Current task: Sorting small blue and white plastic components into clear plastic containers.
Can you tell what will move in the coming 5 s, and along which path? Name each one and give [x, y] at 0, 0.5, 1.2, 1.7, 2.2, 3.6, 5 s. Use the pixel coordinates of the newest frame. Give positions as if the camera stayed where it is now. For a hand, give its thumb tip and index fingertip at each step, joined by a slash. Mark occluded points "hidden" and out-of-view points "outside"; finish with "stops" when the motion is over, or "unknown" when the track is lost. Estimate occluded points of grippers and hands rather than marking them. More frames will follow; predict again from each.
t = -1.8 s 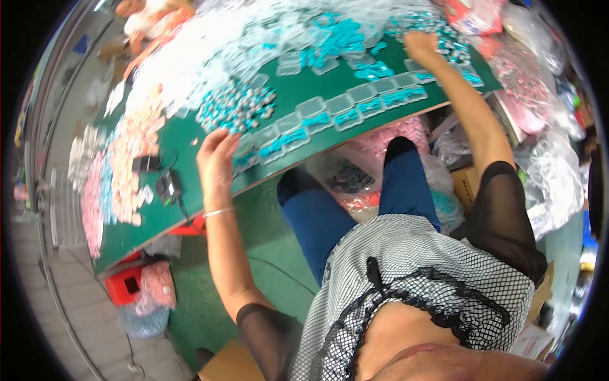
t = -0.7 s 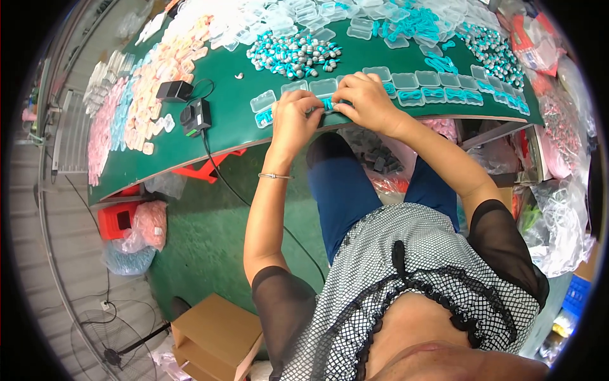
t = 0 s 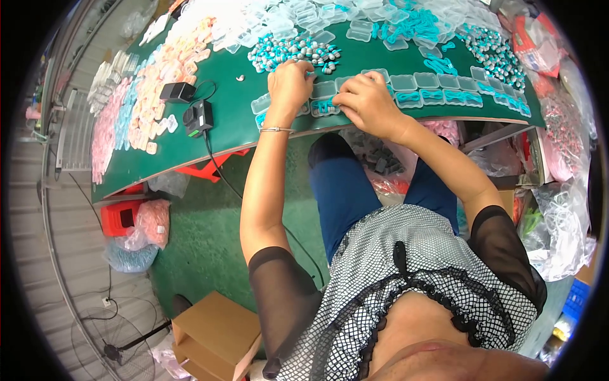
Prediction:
blue and white plastic earplug: [310, 73] [311, 77] [311, 84] [339, 100] [342, 102] [339, 103] hidden
blue and white plastic earplug: hidden hidden [479, 52] [443, 57] [359, 100] [352, 101] hidden
blue and white plastic earplug: hidden hidden hidden hidden hidden [316, 64] [376, 88]
blue and white plastic earplug: hidden hidden hidden hidden hidden [477, 53] [383, 88]
left hand: [310, 77]/[309, 69] [307, 73]/[302, 72] [310, 85]/[309, 81] [340, 104]/[341, 97] [343, 106]/[344, 101] [318, 69]/[316, 61] [370, 93]/[373, 89]
right hand: [344, 107]/[340, 103] [404, 82]/[400, 77] [482, 58]/[478, 54] [447, 63]/[446, 58] [364, 102]/[367, 99] [477, 59]/[477, 55] [383, 93]/[387, 84]

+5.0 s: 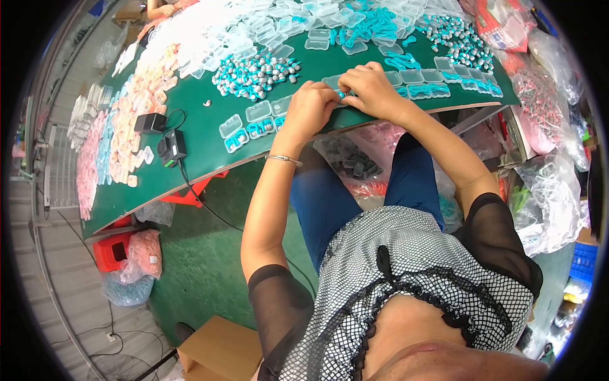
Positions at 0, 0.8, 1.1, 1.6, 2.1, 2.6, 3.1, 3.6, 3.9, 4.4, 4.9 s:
blue and white plastic earplug: hidden hidden hidden [289, 73] [332, 69] [372, 98] [363, 103] [368, 104] stops
blue and white plastic earplug: hidden hidden hidden hidden [434, 42] [383, 97] [379, 100] stops
blue and white plastic earplug: hidden hidden hidden hidden hidden hidden hidden hidden [299, 67] [298, 69] [354, 88]
blue and white plastic earplug: hidden hidden hidden hidden hidden hidden hidden hidden hidden [445, 46] [418, 78]
left hand: [332, 102]/[335, 98] [332, 99]/[330, 95] [307, 82]/[303, 72] [288, 78]/[288, 73] [326, 75]/[324, 67] [365, 105]/[369, 101] [360, 105]/[362, 102] [295, 67]/[291, 65] [295, 69]/[297, 67] [294, 72]/[291, 67] [363, 90]/[360, 83]
right hand: [346, 99]/[348, 90] [350, 96]/[349, 93] [350, 93]/[348, 88] [426, 52]/[424, 48] [434, 48]/[433, 44] [389, 102]/[387, 96] [387, 103]/[384, 98] [417, 88]/[416, 84] [448, 58]/[447, 54] [452, 57]/[444, 53] [422, 83]/[423, 74]

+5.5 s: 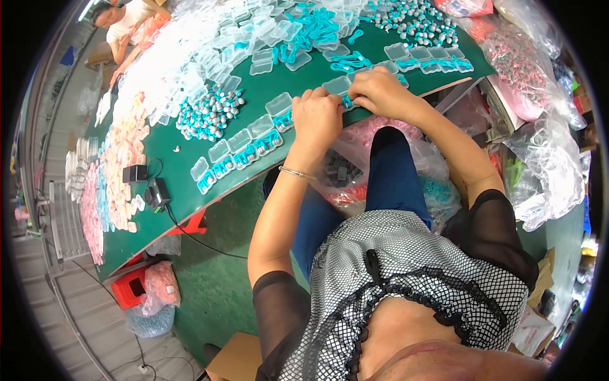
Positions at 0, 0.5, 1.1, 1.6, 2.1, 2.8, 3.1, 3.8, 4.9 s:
blue and white plastic earplug: hidden hidden hidden [238, 96] [261, 81] [338, 62] [368, 62] [363, 92] [364, 95]
blue and white plastic earplug: hidden hidden [404, 36] [401, 39] [384, 57] [370, 75] [374, 71] [375, 88] [374, 91]
left hand: [338, 108]/[337, 106] [339, 109]/[339, 101] [269, 94]/[265, 89] [237, 104]/[237, 99] [263, 83]/[260, 81] [341, 65]/[341, 63] [368, 64]/[367, 61] [366, 92]/[367, 89] [302, 83]/[300, 79]
right hand: [357, 103]/[355, 96] [391, 46]/[387, 42] [409, 37]/[401, 32] [403, 41]/[398, 34] [388, 61]/[386, 53] [375, 78]/[371, 70] [380, 74]/[374, 64] [384, 94]/[383, 88] [400, 37]/[396, 34]

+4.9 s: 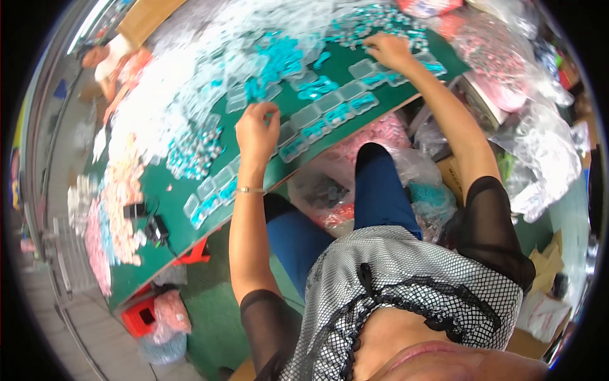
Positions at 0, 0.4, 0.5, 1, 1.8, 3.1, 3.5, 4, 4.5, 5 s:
blue and white plastic earplug: hidden [239, 125] [239, 126] [270, 98] [360, 102] [359, 106] [359, 106] [359, 106] hidden hidden
blue and white plastic earplug: [367, 47] [373, 54] [373, 58] [382, 82] [369, 97] [370, 100] [370, 100] [370, 100] hidden hidden
blue and white plastic earplug: hidden hidden hidden hidden hidden [250, 130] [249, 126] [253, 122] [356, 82] [373, 80]
blue and white plastic earplug: hidden hidden hidden hidden hidden [365, 44] [378, 63] [394, 68] [385, 73] [380, 78]
left hand: [276, 113]/[274, 110] [239, 129]/[234, 124] [238, 128]/[235, 122] [275, 103]/[267, 100] [361, 108]/[357, 107] [246, 136]/[248, 125] [246, 120]/[247, 117] [256, 120]/[245, 121] [352, 84]/[349, 75] [374, 87]/[370, 82]
right hand: [371, 49]/[368, 46] [375, 55]/[374, 50] [376, 60]/[375, 55] [387, 84]/[384, 78] [376, 103]/[375, 99] [372, 48]/[364, 40] [380, 67]/[375, 57] [397, 70]/[394, 63] [389, 77]/[388, 71] [385, 83]/[383, 79]

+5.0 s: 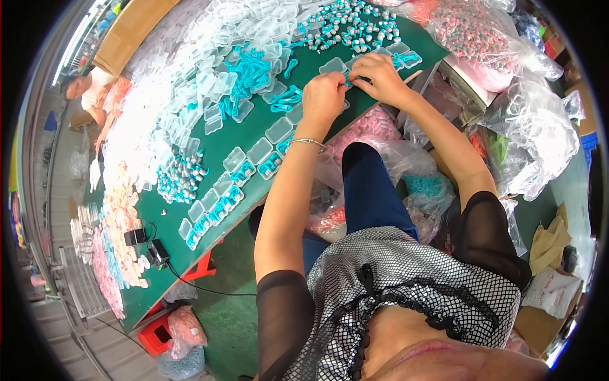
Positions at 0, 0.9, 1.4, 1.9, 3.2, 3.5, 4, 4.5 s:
blue and white plastic earplug: hidden hidden [201, 152] [201, 144] [369, 71] [364, 79] [364, 79] hidden
blue and white plastic earplug: hidden [335, 33] [338, 39] [361, 48] [377, 69] [372, 74] [372, 74] hidden
blue and white plastic earplug: hidden hidden hidden hidden hidden hidden [364, 39] [380, 42]
left hand: [345, 89]/[341, 85] [330, 90]/[326, 82] [201, 155]/[201, 148] [208, 142]/[202, 139] [370, 82]/[365, 73] [352, 95]/[348, 89] [205, 164]/[204, 155] [208, 158]/[204, 156]
right hand: [357, 83]/[354, 79] [342, 39]/[335, 35] [344, 38]/[340, 34] [367, 50]/[364, 44] [383, 71]/[381, 67] [365, 50]/[362, 47] [370, 39]/[366, 34] [387, 46]/[384, 39]

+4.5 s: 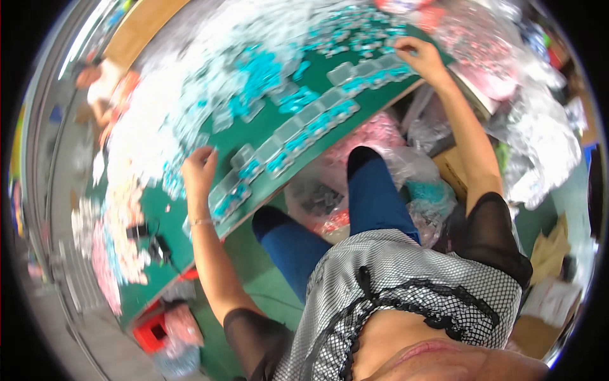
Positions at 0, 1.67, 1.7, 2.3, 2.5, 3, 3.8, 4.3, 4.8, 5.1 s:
blue and white plastic earplug: [214, 150] [400, 71] [401, 71] [399, 73] [399, 73] [399, 73] hidden hidden hidden hidden
blue and white plastic earplug: [393, 48] [407, 62] [407, 61] [407, 70] [407, 70] [407, 70] hidden hidden hidden hidden
blue and white plastic earplug: hidden hidden hidden hidden hidden hidden [338, 81] [397, 62] [415, 65] [418, 66]
blue and white plastic earplug: hidden hidden hidden hidden [387, 33] [421, 42] [423, 60] stops
left hand: [218, 152]/[214, 149] [396, 77]/[393, 73] [397, 78]/[394, 73] [300, 110]/[299, 101] [218, 144]/[218, 136] [204, 153]/[206, 152] [337, 83]/[336, 75] [399, 64]/[395, 57] [418, 67]/[419, 61] [417, 68]/[417, 66]
right hand: [400, 52]/[397, 46] [407, 62]/[405, 61] [405, 56]/[404, 55] [391, 42]/[393, 38] [390, 37]/[388, 33] [420, 43]/[417, 40] [426, 62]/[423, 56] [425, 62]/[422, 57] [428, 66]/[427, 61] [428, 68]/[426, 63]

